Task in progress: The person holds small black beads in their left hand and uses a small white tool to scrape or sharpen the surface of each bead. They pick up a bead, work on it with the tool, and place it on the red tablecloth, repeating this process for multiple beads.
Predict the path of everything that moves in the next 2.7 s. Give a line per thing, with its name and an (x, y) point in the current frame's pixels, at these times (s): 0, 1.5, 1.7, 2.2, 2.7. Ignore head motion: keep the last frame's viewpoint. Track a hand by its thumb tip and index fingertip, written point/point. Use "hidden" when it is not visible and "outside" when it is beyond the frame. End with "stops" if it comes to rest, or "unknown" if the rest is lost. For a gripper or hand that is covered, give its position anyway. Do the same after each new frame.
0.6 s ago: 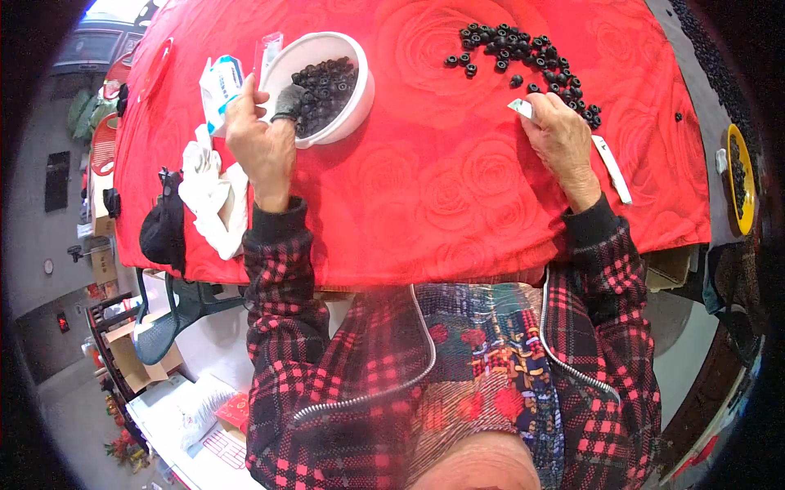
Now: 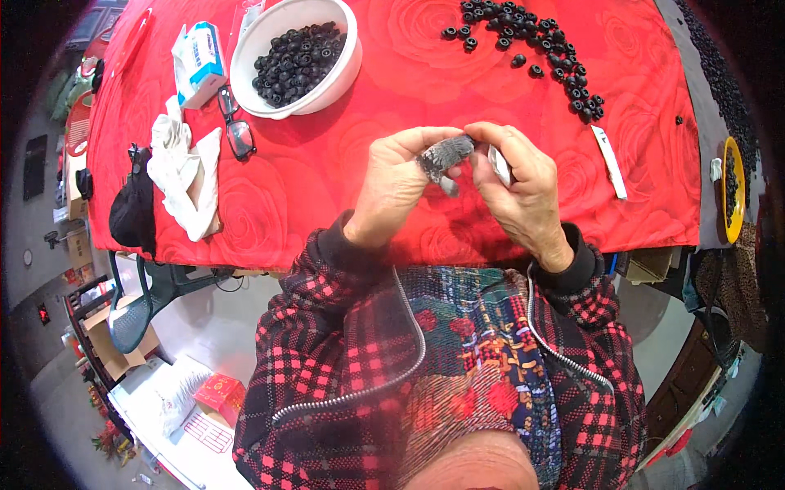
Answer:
small white scraping tool with metal blade: (499, 164) (498, 151) (483, 149) stops
small black bead: (470, 141) (467, 159) stops
left hand: (451, 149)/(460, 133) (447, 165)/(466, 151) stops
right hand: (474, 166)/(476, 132) (498, 169)/(493, 138) (490, 161)/(486, 139) (487, 159)/(485, 140) (486, 159)/(484, 145)

